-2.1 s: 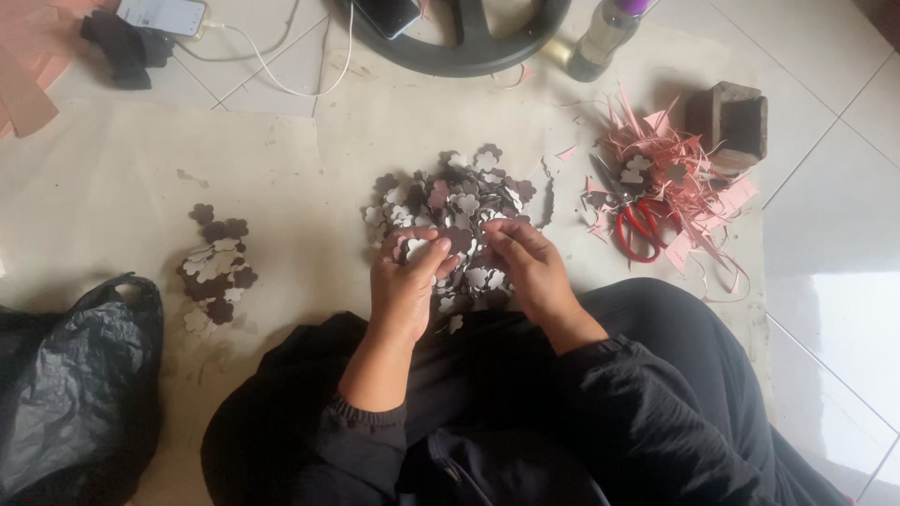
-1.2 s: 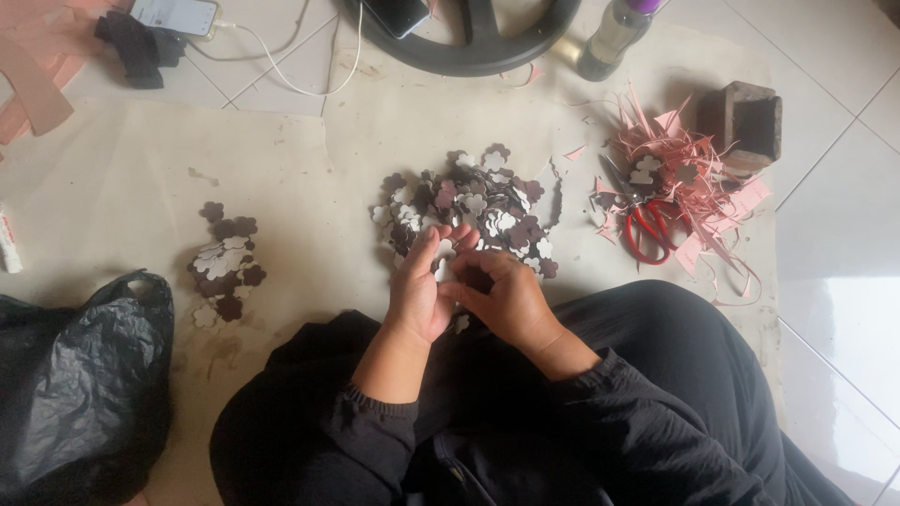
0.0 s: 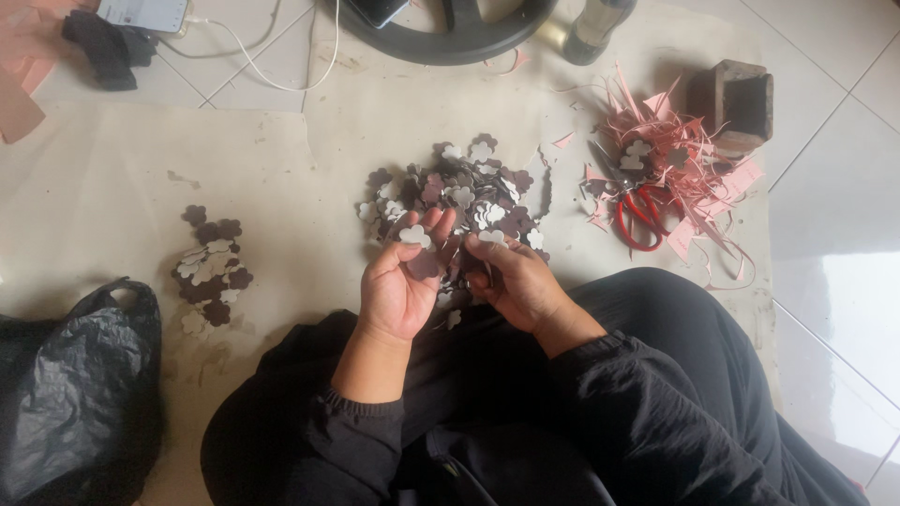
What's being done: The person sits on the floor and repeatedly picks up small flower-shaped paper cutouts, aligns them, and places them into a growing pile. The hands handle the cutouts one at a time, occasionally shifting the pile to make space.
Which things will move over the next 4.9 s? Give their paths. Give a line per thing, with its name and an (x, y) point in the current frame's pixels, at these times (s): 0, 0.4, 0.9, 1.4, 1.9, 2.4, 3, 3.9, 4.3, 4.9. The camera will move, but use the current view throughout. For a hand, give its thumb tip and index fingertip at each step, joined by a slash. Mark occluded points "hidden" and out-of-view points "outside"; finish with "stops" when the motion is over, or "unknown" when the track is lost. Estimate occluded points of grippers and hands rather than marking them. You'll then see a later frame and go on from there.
small stack of flower cutouts: (418, 245) (416, 239) (430, 239) (462, 240) (455, 232) (414, 244) (421, 234) (448, 246) (451, 239) (451, 237)
few brown and white flower cutouts: (489, 240) (470, 262) (473, 261) (322, 250) (223, 274) stops
left hand: (414, 245)/(413, 216) (425, 251)/(419, 220) (440, 244)/(433, 221) (442, 205)/(456, 200) (422, 208)/(432, 196) (405, 232)/(412, 220) (404, 232)/(421, 201) (453, 245)/(466, 213) (444, 249)/(450, 217) (448, 245)/(453, 217)
right hand: (475, 239)/(470, 247) (442, 276)/(443, 265) (447, 269)/(451, 268) (324, 253)/(339, 246) (352, 274)/(348, 260) (510, 352)/(518, 336) (460, 292)/(449, 283) (491, 239)/(486, 235) (505, 220)/(497, 222) (494, 232)/(489, 224)

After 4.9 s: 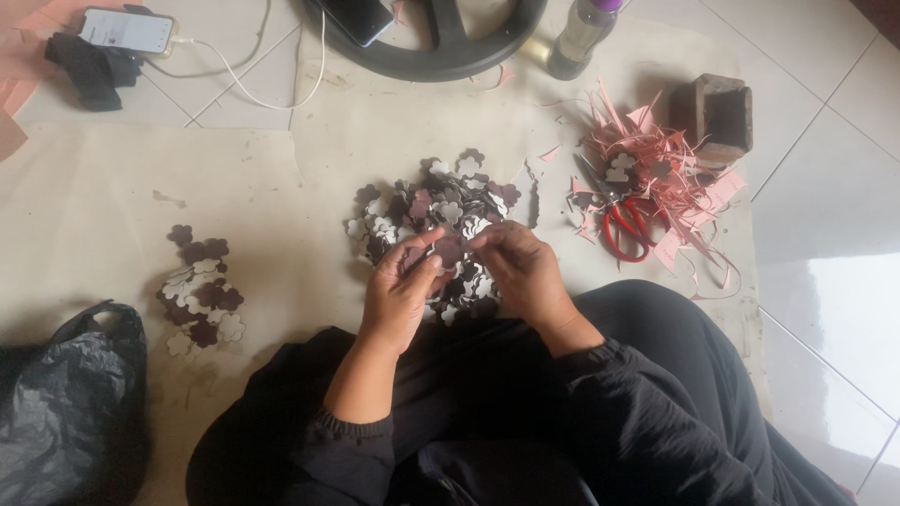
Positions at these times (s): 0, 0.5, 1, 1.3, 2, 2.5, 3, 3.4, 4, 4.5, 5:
small stack of flower cutouts: (439, 253) (427, 259) (433, 257) (433, 260) (422, 259) (423, 254) (427, 256) (426, 264) (414, 253) (419, 260) (426, 264)
left hand: (436, 261)/(440, 233) (444, 262)/(447, 236) (441, 266)/(439, 236) (443, 266)/(441, 243) (436, 259)/(433, 240) (423, 255)/(415, 241) (427, 258)/(427, 234) (425, 254)/(428, 242) (419, 250)/(414, 229) (436, 262)/(431, 242) (410, 244)/(430, 244)
right hand: (481, 247)/(477, 240) (466, 257)/(468, 245) (496, 234)/(491, 229) (466, 248)/(467, 242) (464, 262)/(465, 236) (465, 262)/(456, 239) (471, 244)/(464, 235) (450, 265)/(454, 254) (452, 277)/(439, 262) (485, 228)/(468, 241) (451, 252)/(455, 250)

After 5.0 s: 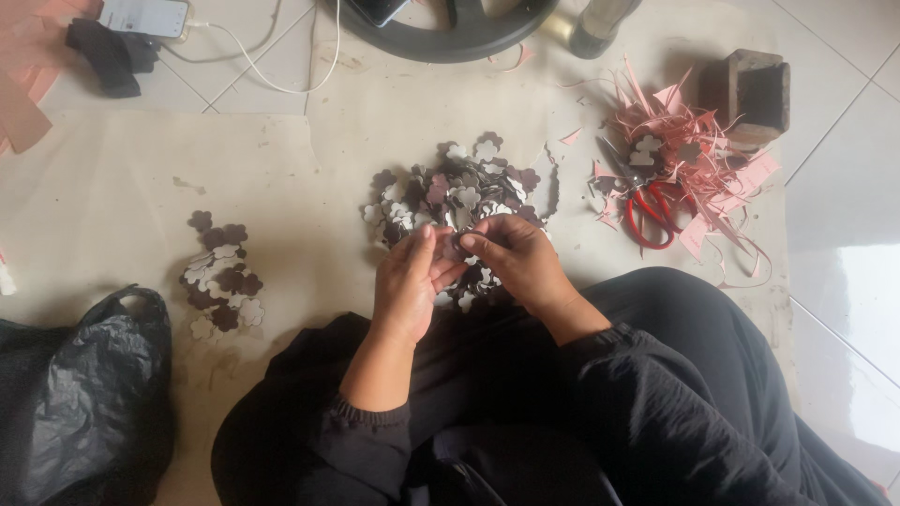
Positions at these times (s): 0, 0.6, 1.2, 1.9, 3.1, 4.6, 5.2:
small stack of flower cutouts: (443, 250) (431, 250) (432, 249) (439, 247) (438, 241) (197, 234) (211, 274)
left hand: (427, 230)/(447, 230) (448, 246)/(451, 229) (452, 251)/(448, 229) (420, 225)/(456, 213) (435, 247)/(447, 212) (208, 206)/(205, 210) (362, 227)/(337, 218)
right hand: (469, 238)/(473, 236) (473, 234)/(470, 232) (475, 234)/(472, 237) (452, 258)/(453, 235) (506, 217)/(497, 214) (526, 211)/(527, 199) (389, 275)/(384, 233)

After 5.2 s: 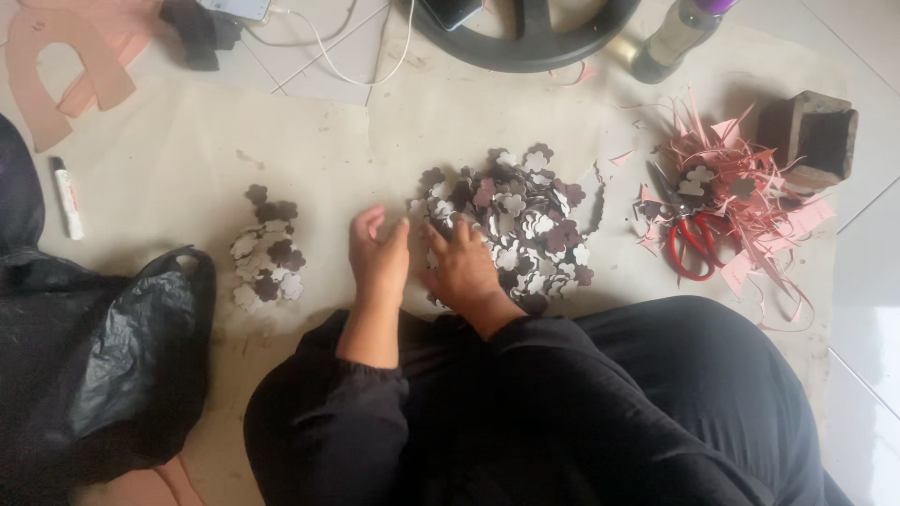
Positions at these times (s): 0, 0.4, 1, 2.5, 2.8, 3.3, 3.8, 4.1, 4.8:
handful of flower cutouts: (447, 239) (460, 239) (496, 272) (484, 247) (488, 251) (487, 254) (478, 254) (462, 250) (469, 251)
grey flower cutout: hidden hidden hidden hidden hidden (525, 257) (539, 216) (667, 177) (747, 188)
left hand: (404, 220)/(382, 208) (440, 244)/(428, 237) (481, 233)/(506, 224) (488, 238)/(491, 206) (478, 233)/(496, 218) (474, 232)/(494, 213) (471, 232)/(483, 215) (456, 234)/(462, 224) (461, 232)/(474, 218)
right hand: (424, 270)/(425, 228) (466, 252)/(466, 233) (510, 273)/(517, 234) (513, 253)/(513, 235) (495, 258)/(506, 241) (525, 268)/(526, 267) (548, 225)/(540, 229) (660, 193)/(652, 191) (589, 245)/(576, 182)

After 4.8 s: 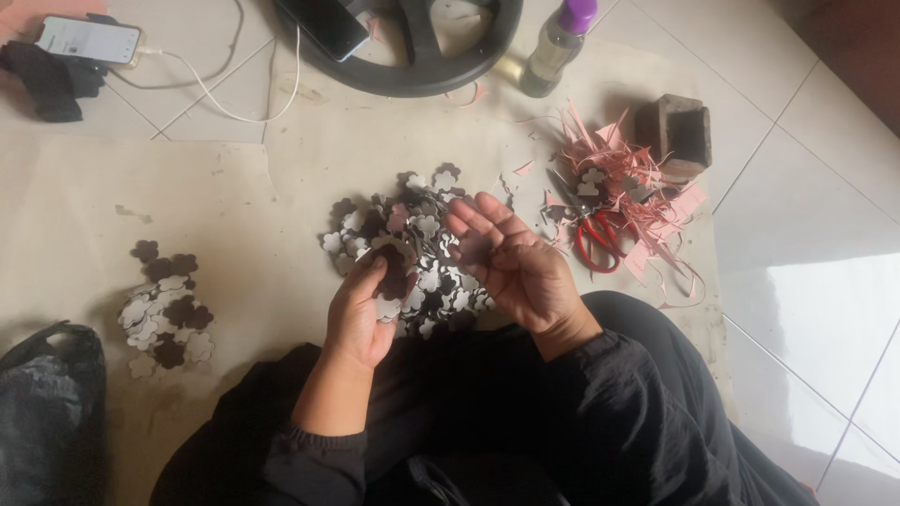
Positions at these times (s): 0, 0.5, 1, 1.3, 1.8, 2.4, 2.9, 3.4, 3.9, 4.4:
left hand: (380, 260)/(391, 243) (398, 257)/(408, 241) (393, 260)/(405, 240) (382, 255)/(390, 235) (401, 257)/(414, 238) (400, 254)/(412, 242) (377, 247)/(391, 238) (378, 253)/(394, 240) (366, 249)/(386, 236) (364, 251)/(378, 237)
right hand: (498, 258)/(477, 199) (418, 279)/(425, 251) (431, 254)/(417, 259) (455, 252)/(425, 247) (423, 261)/(431, 256) (434, 244)/(437, 244) (467, 239)/(454, 241) (401, 274)/(406, 263) (442, 256)/(446, 247) (410, 267)/(413, 266)

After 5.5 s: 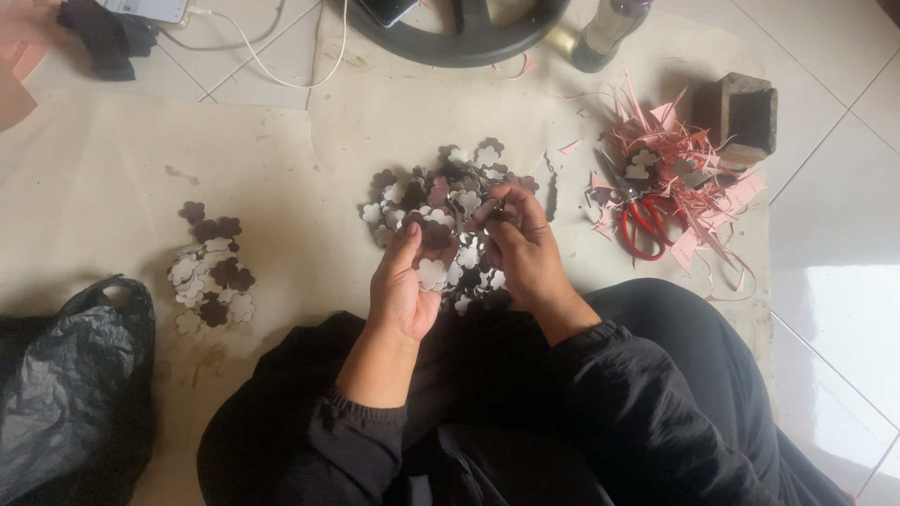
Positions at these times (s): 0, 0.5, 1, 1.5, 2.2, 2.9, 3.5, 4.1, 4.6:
handful of flower cutouts: (435, 247) (439, 249) (446, 259) (435, 254) (432, 261) (414, 258) (415, 263) (437, 288) (440, 288)
brown flower cutout: hidden hidden hidden (456, 233) (457, 239) (461, 238) (463, 240) (467, 248) (464, 250)
left hand: (413, 224)/(424, 216) (420, 228)/(431, 219) (441, 233)/(455, 229) (455, 248)/(466, 238) (458, 250)/(456, 246) (437, 237)/(437, 237) (449, 248)/(450, 242) (447, 260)/(454, 254) (449, 257)/(455, 255)
right hand: (491, 228)/(492, 208) (462, 236)/(469, 234) (456, 246)/(456, 219) (458, 245)/(466, 222) (471, 231)/(468, 236) (472, 243)/(476, 231) (479, 241)/(478, 231) (482, 234)/(471, 240) (478, 234)/(470, 254)

